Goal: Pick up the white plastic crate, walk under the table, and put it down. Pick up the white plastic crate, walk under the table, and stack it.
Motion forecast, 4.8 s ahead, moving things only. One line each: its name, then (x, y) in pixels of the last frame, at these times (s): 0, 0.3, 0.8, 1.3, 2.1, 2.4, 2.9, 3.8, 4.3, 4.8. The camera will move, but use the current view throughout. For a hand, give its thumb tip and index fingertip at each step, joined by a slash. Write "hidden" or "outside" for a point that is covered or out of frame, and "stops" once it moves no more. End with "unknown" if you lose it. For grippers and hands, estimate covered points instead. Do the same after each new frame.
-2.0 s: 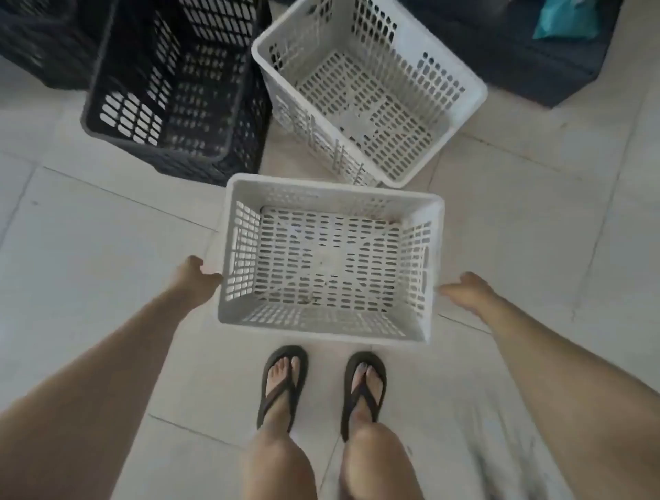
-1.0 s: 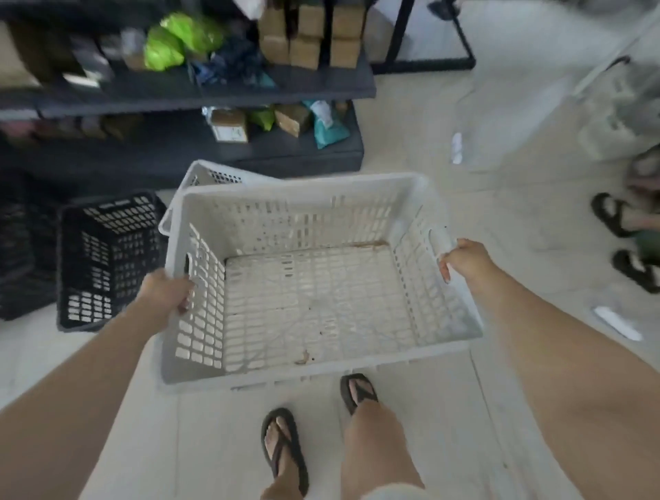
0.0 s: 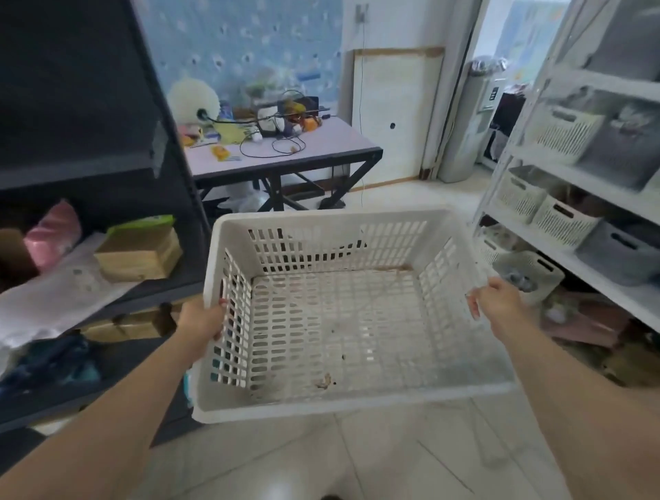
white plastic crate: (340, 318) (330, 248) (305, 218) (300, 269) (307, 283) stops
left hand: (222, 301)/(221, 306) (243, 239)/(240, 244) (247, 216)/(246, 220) (260, 269)/(258, 272) (253, 220)/(255, 219) (242, 195)/(244, 200) (183, 300)/(195, 293) outside outside outside
right hand: (479, 300)/(476, 300) (429, 230)/(425, 227) (367, 202)/(363, 199) (343, 253)/(341, 252) (323, 207)/(323, 211) (304, 176)/(303, 180) (257, 227)/(250, 232) (51, 440)/(61, 429) outside outside

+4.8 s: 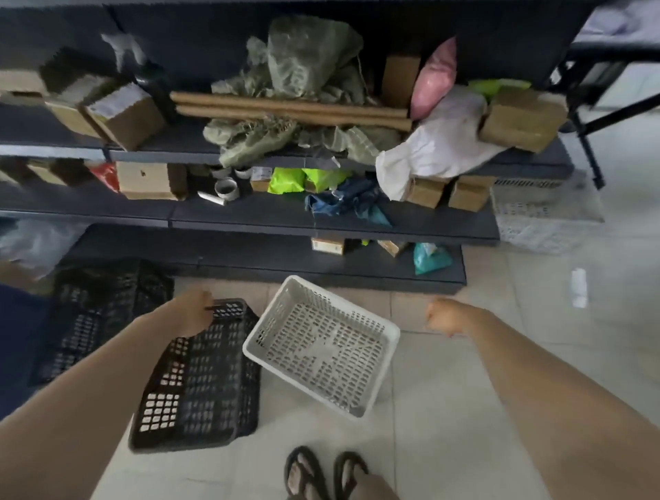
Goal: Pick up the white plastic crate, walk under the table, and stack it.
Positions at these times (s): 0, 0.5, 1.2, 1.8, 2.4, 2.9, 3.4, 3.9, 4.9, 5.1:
white plastic crate: (323, 345) (323, 345) (325, 346) (350, 335) (525, 336) outside outside (629, 145) (554, 165) (554, 165)
left hand: (207, 306)/(207, 306) (247, 341)/(244, 335) (270, 321)/(265, 319) (263, 299)/(260, 308) (422, 260)/(419, 272) (586, 211)/(583, 224) (627, 144)/(619, 156) (578, 114)/(579, 119) (598, 82)/(577, 87) (613, 105)/(608, 109)
right hand: (424, 327)/(434, 334) (393, 377)/(396, 382) (392, 363)/(394, 366) (466, 341)/(463, 354) outside outside outside outside outside outside

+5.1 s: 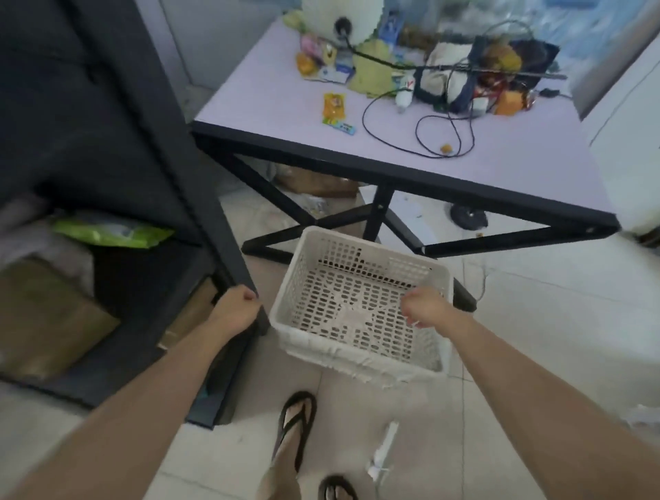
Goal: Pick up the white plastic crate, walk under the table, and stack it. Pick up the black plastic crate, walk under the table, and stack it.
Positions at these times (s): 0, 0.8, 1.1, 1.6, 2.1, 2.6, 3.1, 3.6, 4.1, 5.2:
black plastic crate: outside outside outside outside outside outside outside outside outside (407, 339)
left hand: (257, 299)/(258, 301) outside unknown
right hand: (406, 309)/(399, 313) outside outside outside outside outside outside outside outside (621, 397)/(607, 376)

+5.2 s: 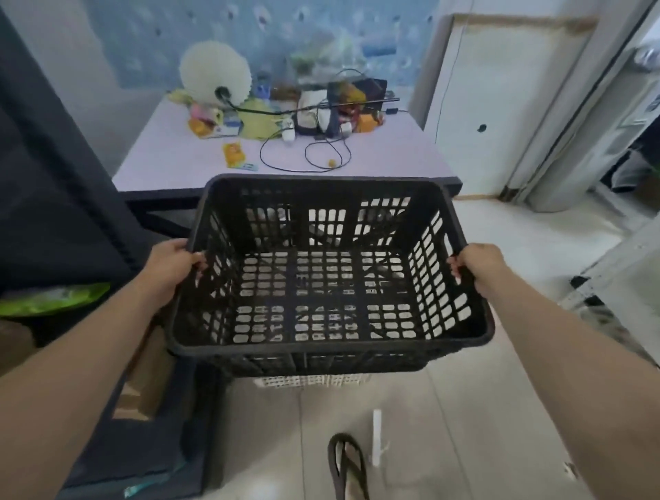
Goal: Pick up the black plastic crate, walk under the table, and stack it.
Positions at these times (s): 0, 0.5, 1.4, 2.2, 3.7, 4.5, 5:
black plastic crate: (328, 278) (311, 258) (300, 288) stops
left hand: (197, 256)/(207, 249) (222, 237)/(227, 229) outside/(41, 471) unknown
right hand: (463, 263)/(453, 256) (399, 237)/(395, 233) (280, 305)/(279, 300) unknown

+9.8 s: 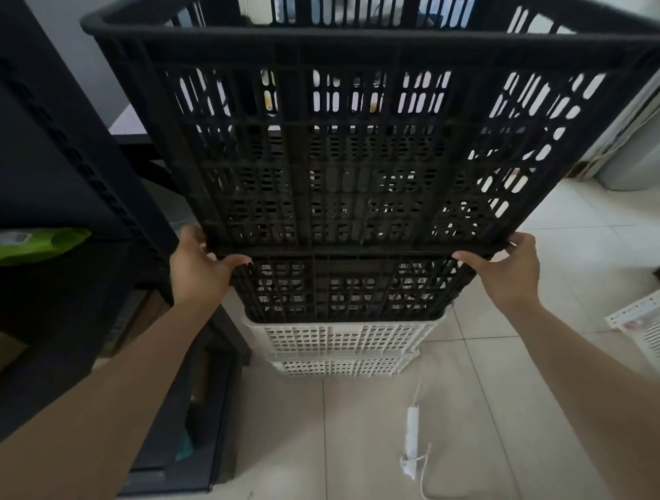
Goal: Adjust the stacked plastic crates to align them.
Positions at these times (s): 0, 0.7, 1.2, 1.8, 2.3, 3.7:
left hand: (248, 255)/(213, 233) (292, 330)/(252, 295) (280, 322)/(247, 307) (276, 332)/(246, 322) (296, 364)/(274, 346) (294, 357)/(275, 350)
right hand: (456, 250)/(498, 234) (403, 324)/(444, 291) (407, 328)/(438, 304) (412, 325)/(447, 300) (385, 359)/(403, 349) (397, 350)/(419, 340)

